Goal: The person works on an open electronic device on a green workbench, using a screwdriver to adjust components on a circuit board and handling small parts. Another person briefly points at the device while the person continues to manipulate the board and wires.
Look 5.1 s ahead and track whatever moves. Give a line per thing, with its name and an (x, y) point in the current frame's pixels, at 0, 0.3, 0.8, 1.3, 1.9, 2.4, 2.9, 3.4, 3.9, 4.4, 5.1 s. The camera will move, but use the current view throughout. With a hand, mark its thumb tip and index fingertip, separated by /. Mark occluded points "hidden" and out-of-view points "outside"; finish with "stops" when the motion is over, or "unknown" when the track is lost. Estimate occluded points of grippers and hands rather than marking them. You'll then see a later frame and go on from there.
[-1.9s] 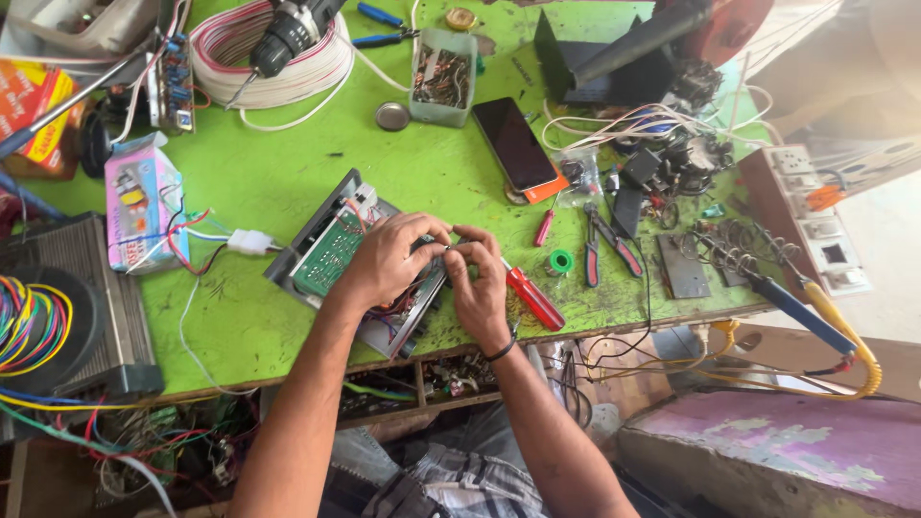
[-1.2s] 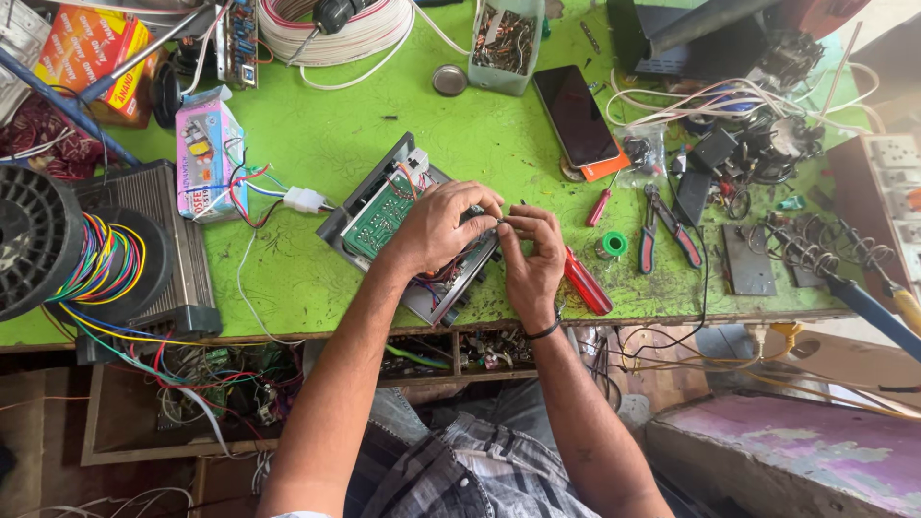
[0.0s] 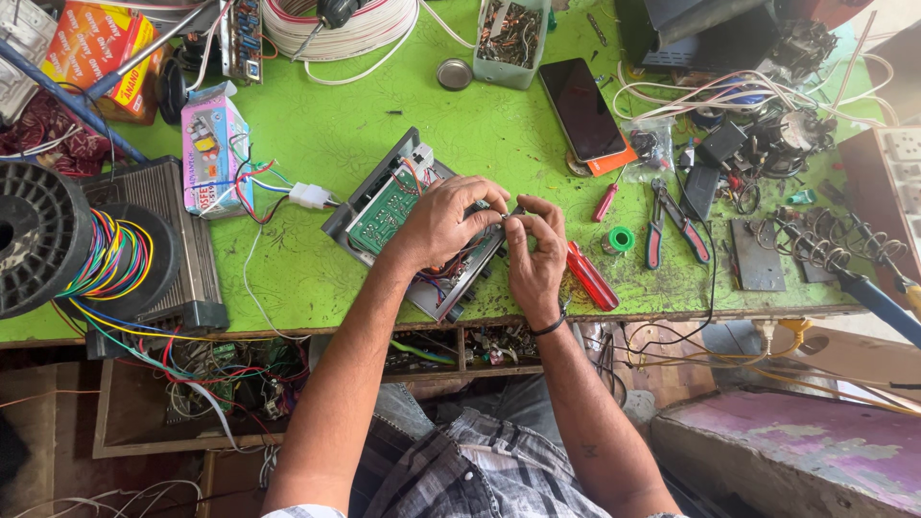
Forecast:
large red-handled screwdriver: (587, 273) (587, 273) (587, 273) (587, 273) (587, 273) (587, 273) (572, 256) (567, 348) (557, 368) (539, 363) (531, 363)
left hand: (505, 218)/(497, 208) (503, 217)/(497, 208) (504, 224)/(499, 212) (504, 220)/(498, 211) (504, 220)/(498, 211) (506, 219)/(503, 202) (478, 263)/(470, 251) (457, 310)/(437, 289) (457, 295)/(448, 283) (457, 309)/(453, 291) (459, 316)/(456, 295)
right hand: (506, 222)/(505, 222) (504, 223)/(503, 223) (508, 220)/(504, 229) (506, 221)/(501, 220) (509, 220)/(505, 227) (554, 214)/(564, 210) (575, 281)/(591, 257) (586, 369)/(584, 350) (573, 401)/(573, 370) (554, 393)/(556, 366) (544, 397)/(545, 365)

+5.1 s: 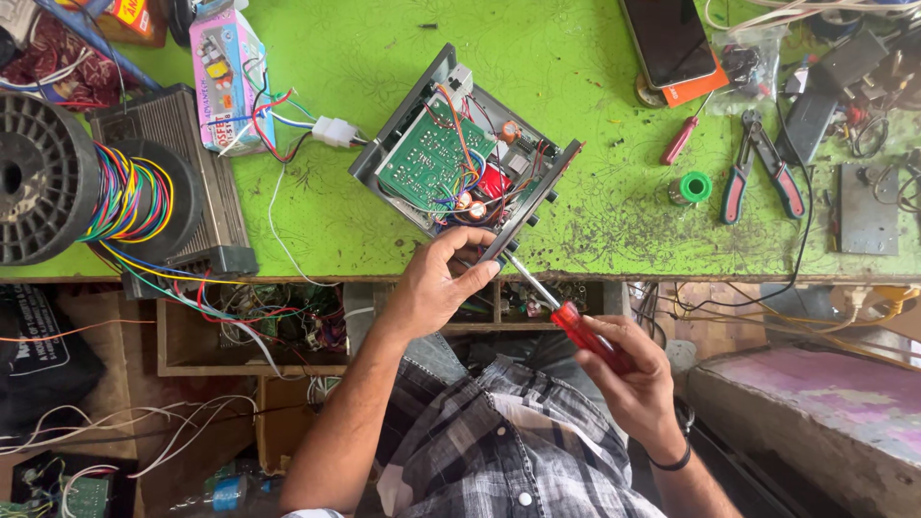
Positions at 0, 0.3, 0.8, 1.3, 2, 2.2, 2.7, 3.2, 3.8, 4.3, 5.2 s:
large red-handled screwdriver: (573, 322) (571, 320) (577, 302) (578, 293) (576, 295) (577, 292) (582, 296) (593, 288) (593, 292) (606, 281) (603, 283)
open electronic device with green circuit board: (465, 160) (464, 158) (459, 152) (457, 149) (459, 150) (460, 147) (471, 142) (473, 137) (476, 136) stops
left hand: (496, 267)/(493, 243) (493, 265)/(493, 245) (491, 258)/(491, 237) (488, 252)/(491, 234) (479, 221)/(477, 222) (487, 221)/(478, 225) (499, 218)/(496, 224) (511, 207)/(509, 226) (515, 205)/(512, 225) (518, 205)/(514, 218) (517, 208)/(517, 217)
right hand: (582, 354)/(586, 320) (595, 325)/(571, 310) (607, 313)/(605, 285) (605, 318)/(607, 287) (623, 317)/(601, 297) (622, 315)/(604, 297) (623, 319)/(606, 303) (616, 314)/(625, 292) (632, 311)/(632, 283) (649, 308)/(653, 281) (650, 306)/(644, 279)

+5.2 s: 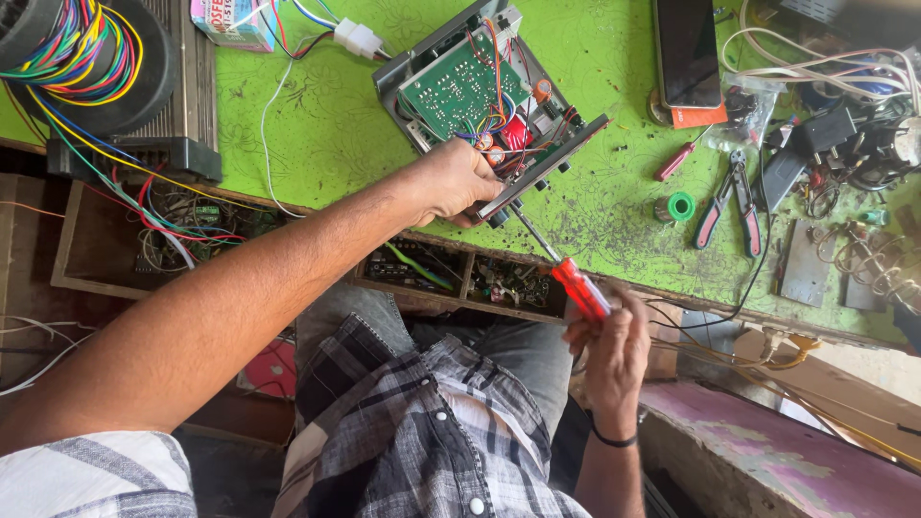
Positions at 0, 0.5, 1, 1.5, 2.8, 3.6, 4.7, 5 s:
left hand: (503, 192)/(500, 201) (503, 193)/(500, 202) (502, 192)/(496, 204) (501, 189)/(493, 205) (486, 184)/(484, 198) stops
right hand: (609, 312)/(606, 287) (610, 315)/(622, 285) (596, 321)/(612, 291) (612, 317)/(603, 291) (602, 302)/(596, 281) (596, 302)/(603, 278) stops

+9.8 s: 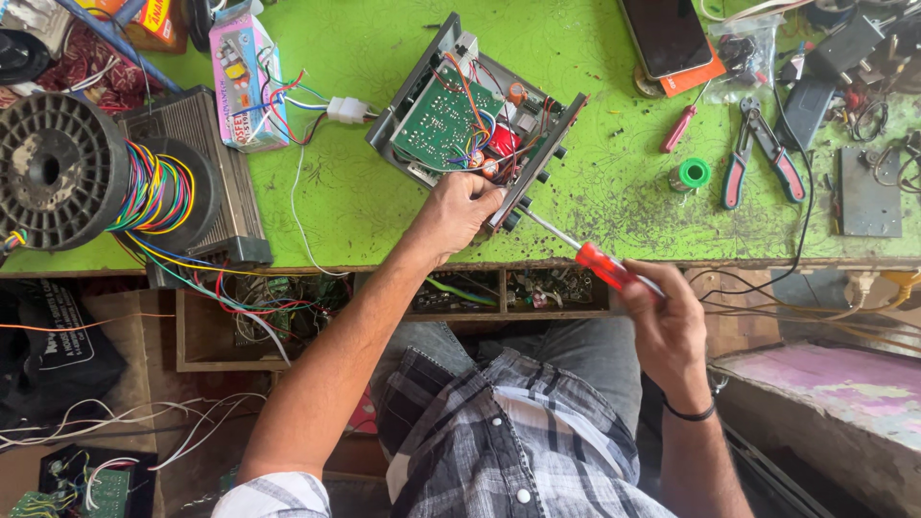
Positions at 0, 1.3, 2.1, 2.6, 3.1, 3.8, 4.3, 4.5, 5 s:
large red-handled screwdriver: (597, 263) (601, 258) (596, 261) (597, 265) (637, 266) (669, 290) (762, 186) stops
left hand: (503, 193)/(505, 209) (502, 194)/(502, 209) (490, 193)/(477, 198) (507, 205)/(494, 202) (510, 213)/(499, 210) (543, 230)/(545, 236) (546, 288)/(542, 290) (572, 301)/(565, 291) (561, 305)/(561, 301)
right hand: (637, 283)/(631, 262) (639, 290)/(660, 249) (635, 279)/(629, 264) (638, 287)/(631, 270) (679, 290)/(670, 277) (742, 316)/(731, 301) (779, 214)/(813, 201) (621, 307)/(614, 294) (567, 326)/(569, 322)

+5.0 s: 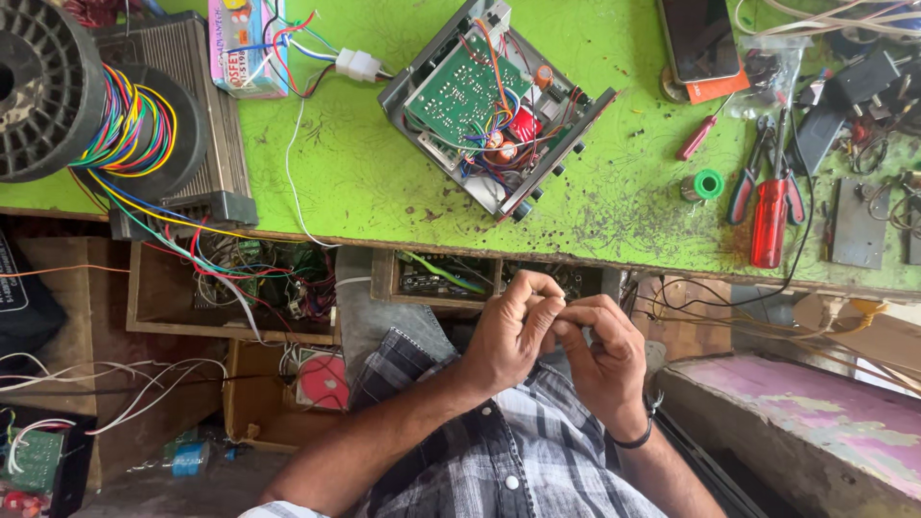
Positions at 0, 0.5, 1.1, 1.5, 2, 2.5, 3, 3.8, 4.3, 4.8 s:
left hand: (557, 301)/(555, 297) (550, 306)/(556, 305) (548, 306)/(559, 301) (551, 309)/(559, 301) (554, 308)/(561, 303) (554, 310)/(562, 302) (554, 312)/(560, 304) (564, 321)/(566, 301) (537, 201)/(520, 153) (529, 204)/(517, 164)
right hand: (559, 322)/(561, 318) (571, 303)/(573, 300) (567, 305)/(576, 300) (569, 306)/(573, 301) (563, 312)/(571, 306) (567, 310)/(572, 305) (566, 311)/(570, 311) (572, 313)/(573, 326) (610, 169)/(630, 168) (562, 180)/(595, 117)

